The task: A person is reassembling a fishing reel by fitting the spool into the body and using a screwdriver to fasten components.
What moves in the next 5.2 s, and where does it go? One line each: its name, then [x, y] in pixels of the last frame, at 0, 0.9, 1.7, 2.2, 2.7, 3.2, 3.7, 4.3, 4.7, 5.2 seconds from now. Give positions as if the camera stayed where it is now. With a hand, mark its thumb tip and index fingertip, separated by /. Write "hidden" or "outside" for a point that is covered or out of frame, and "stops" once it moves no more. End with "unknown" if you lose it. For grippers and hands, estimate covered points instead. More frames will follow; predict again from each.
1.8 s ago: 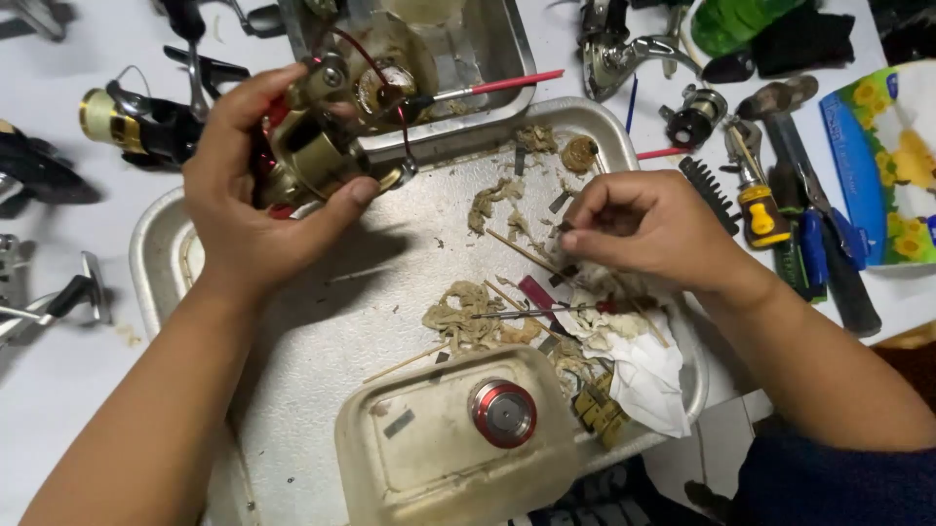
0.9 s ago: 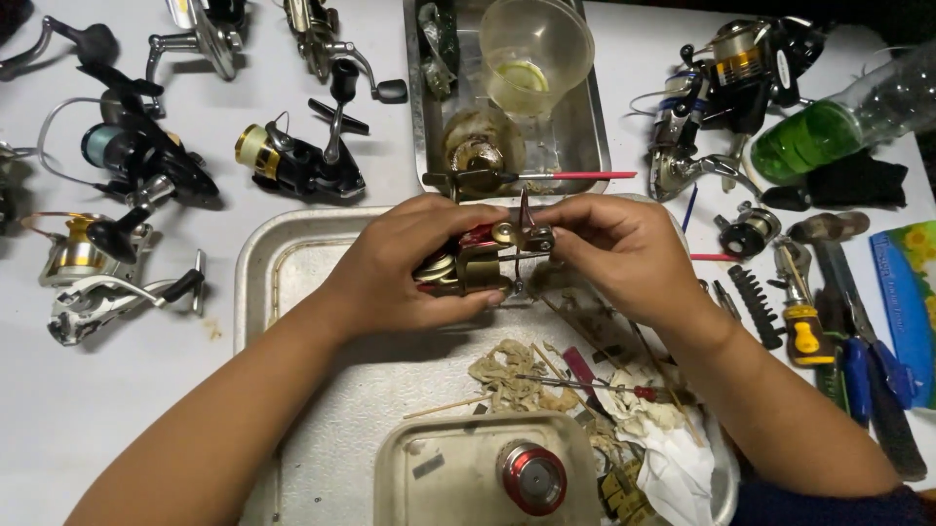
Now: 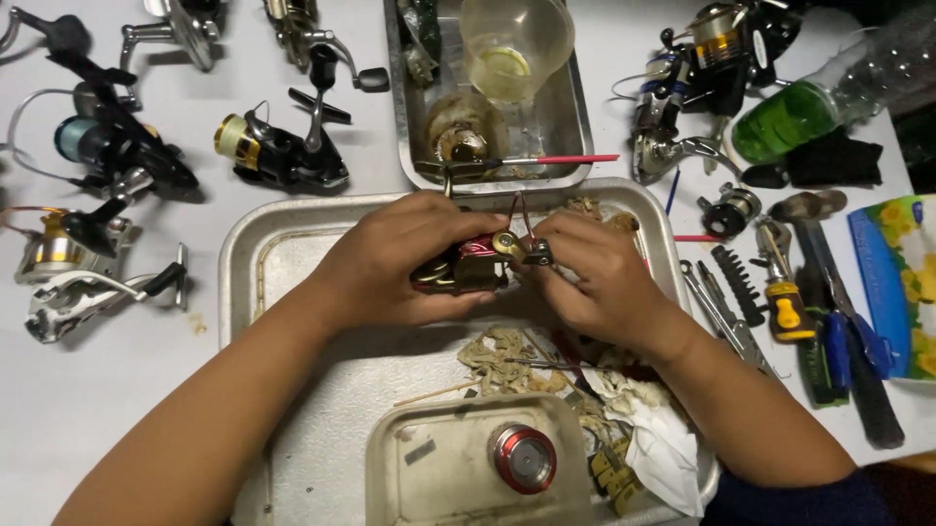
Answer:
left hand: [492, 299]/[503, 220] [489, 304]/[507, 234] [495, 298]/[511, 236] [497, 301]/[512, 232] [496, 301]/[513, 235] [496, 309]/[519, 242] [502, 312]/[519, 244] [499, 304]/[511, 225] stops
right hand: [525, 260]/[521, 262] [522, 271]/[536, 285] [521, 274]/[527, 275] [522, 272]/[514, 256] [524, 271]/[550, 288] [532, 267]/[546, 286] [535, 276]/[557, 291] [527, 267]/[537, 265] [539, 269]/[544, 240] [525, 264]/[531, 259]

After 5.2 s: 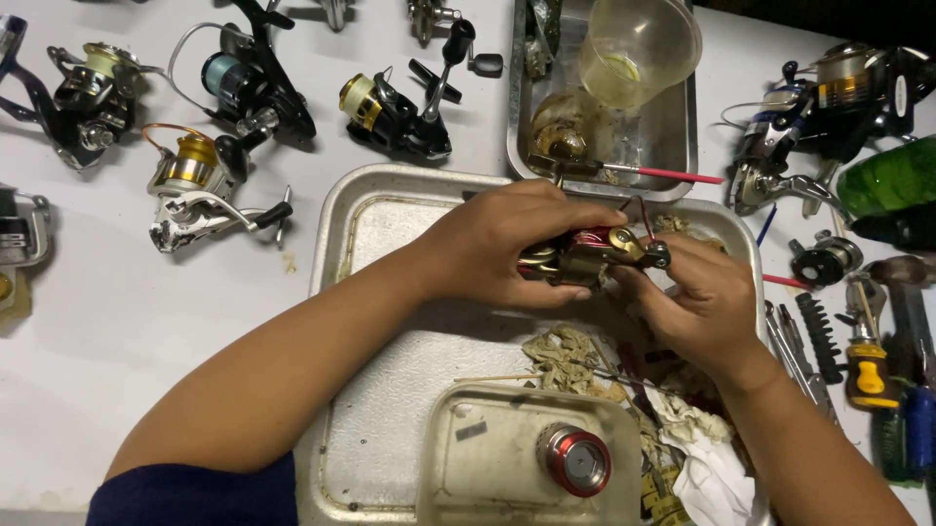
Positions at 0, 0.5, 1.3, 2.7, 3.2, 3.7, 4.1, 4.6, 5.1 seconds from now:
red and gold spinning reel body: [586, 256] [584, 257] [585, 260] [582, 262] [580, 257] [577, 258] [576, 258] [575, 264] [583, 274]
left hand: [584, 296]/[617, 221] [578, 295]/[616, 225] [576, 293]/[615, 229] [576, 294]/[613, 231] [583, 299]/[618, 222] [576, 297]/[616, 224] [575, 296]/[615, 223] [575, 302]/[612, 229] [581, 311]/[623, 242]
right hand: [616, 268]/[621, 265] [616, 268]/[623, 262] [614, 273]/[620, 270] [616, 269]/[621, 265] [613, 266]/[630, 275] [612, 268]/[611, 267] [611, 269]/[618, 266] [615, 273]/[624, 263] [628, 294]/[630, 303]

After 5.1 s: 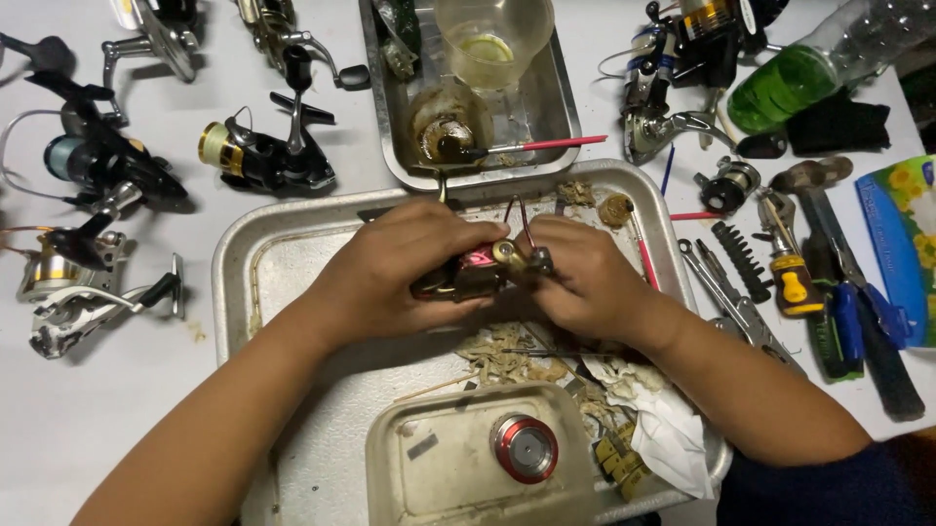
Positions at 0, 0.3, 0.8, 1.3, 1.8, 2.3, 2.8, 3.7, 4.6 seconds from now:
left hand: [488, 305]/[499, 231] [496, 309]/[507, 238] [493, 303]/[498, 234] [491, 300]/[500, 233] [492, 299]/[500, 232] [497, 310]/[511, 247] stops
right hand: [534, 275]/[537, 284] [525, 278]/[537, 290] [521, 270]/[518, 271] [526, 274]/[517, 273] [513, 273]/[516, 269] [508, 288]/[508, 293] [506, 288]/[503, 278] [495, 290]/[494, 283] [504, 289]/[502, 288]

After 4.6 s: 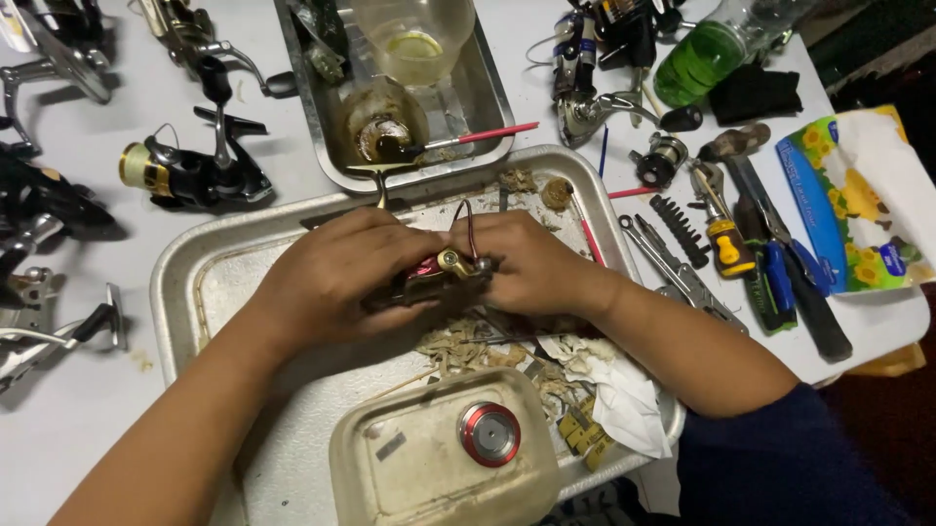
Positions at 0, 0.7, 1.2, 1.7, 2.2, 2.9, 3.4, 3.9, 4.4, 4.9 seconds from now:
red and gold spinning reel body: [427, 276] [441, 269] [420, 264] [436, 281] [419, 258] [421, 265] [414, 258] stops
left hand: [436, 297]/[445, 238] [439, 287]/[447, 243] [440, 299]/[433, 225] [442, 300]/[447, 245] [441, 299]/[431, 215] [439, 305]/[438, 227] [435, 298]/[431, 216] stops
right hand: [451, 284]/[449, 283] [451, 283]/[442, 282] [446, 272]/[468, 258] [458, 287]/[455, 286] [467, 252]/[471, 252] [451, 269]/[460, 274] [454, 257]/[465, 258] [449, 254]/[448, 251] [455, 256]/[451, 258] [469, 257]/[463, 266]

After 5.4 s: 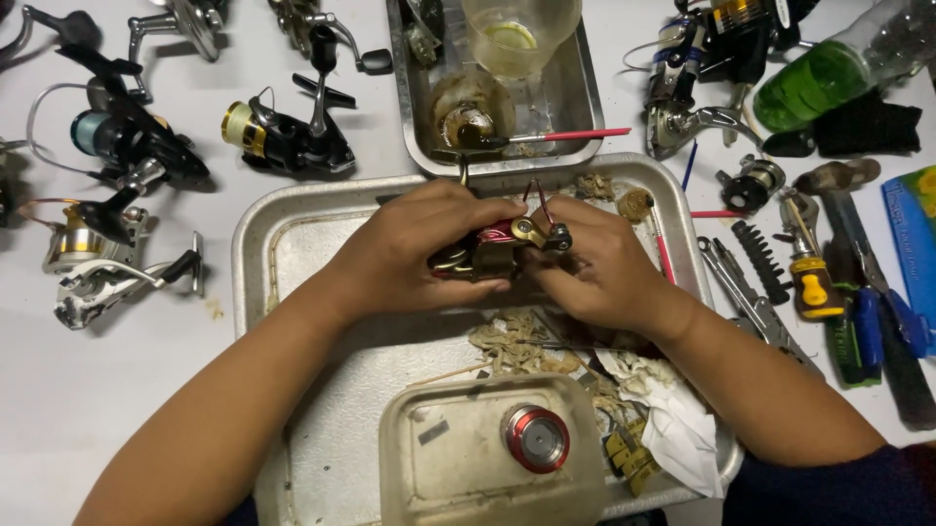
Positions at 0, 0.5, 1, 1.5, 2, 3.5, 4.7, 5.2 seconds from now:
red and gold spinning reel body: [494, 248] [493, 244] [490, 245] [483, 235] [483, 242] [489, 224] [509, 260] [508, 262]
large crumpled stained tissue wad: [509, 340] [509, 340] [509, 340] [509, 340] [509, 340] [553, 263] [538, 290] [531, 300]
left hand: [504, 286]/[520, 208] [503, 283]/[515, 201] [503, 286]/[513, 205] [498, 283]/[510, 196] [498, 273]/[505, 208] [510, 271]/[516, 163] [520, 295]/[532, 222] [515, 296]/[528, 227]
right hand: [529, 258]/[532, 267] [528, 252]/[525, 255] [530, 248]/[535, 266] [532, 243]/[516, 239] [610, 225]/[609, 245] [559, 236]/[561, 221] [538, 267]/[542, 271] [554, 270]/[550, 275]

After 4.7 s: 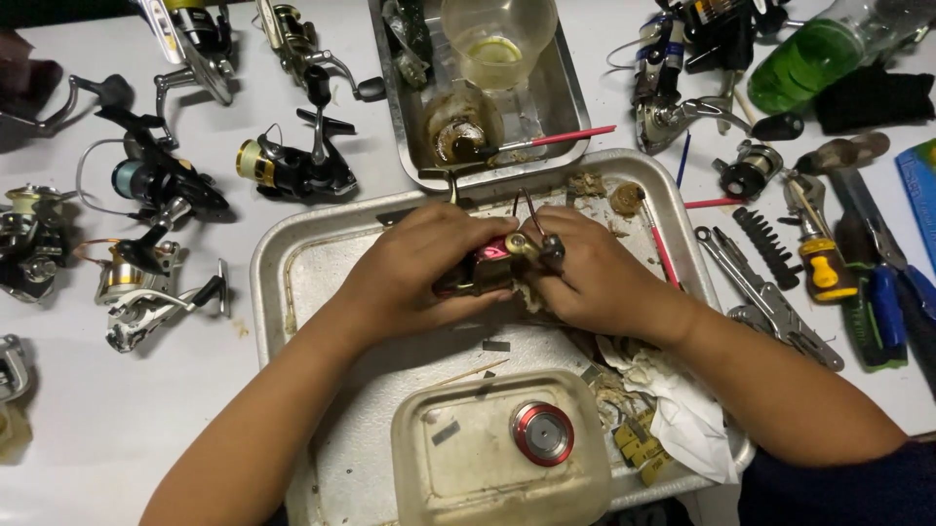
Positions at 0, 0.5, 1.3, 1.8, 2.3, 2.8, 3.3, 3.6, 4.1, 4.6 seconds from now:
red and gold spinning reel body: [493, 263] [491, 265] [475, 266] [375, 193] [366, 186] [362, 168] [361, 171] [361, 171] [371, 174] [399, 180]
large crumpled stained tissue wad: [529, 289] [523, 299] [530, 297] [623, 265] [598, 309] [614, 328] [555, 312] stops
left hand: [508, 295]/[509, 226] [502, 296]/[505, 231] [495, 298]/[497, 232] [391, 223]/[384, 142] [352, 213]/[374, 157] [366, 198]/[356, 145] [379, 200]/[352, 133] [381, 208]/[358, 131] [393, 208]/[368, 136] [431, 221]/[388, 156]
right hand: [527, 267]/[531, 271] [543, 269]/[538, 274] [545, 251]/[571, 275] [669, 245]/[673, 232] [625, 290]/[621, 284] [668, 307]/[663, 296] [612, 293]/[605, 282] [532, 256]/[547, 248] [457, 279]/[449, 274] [465, 281]/[460, 273]

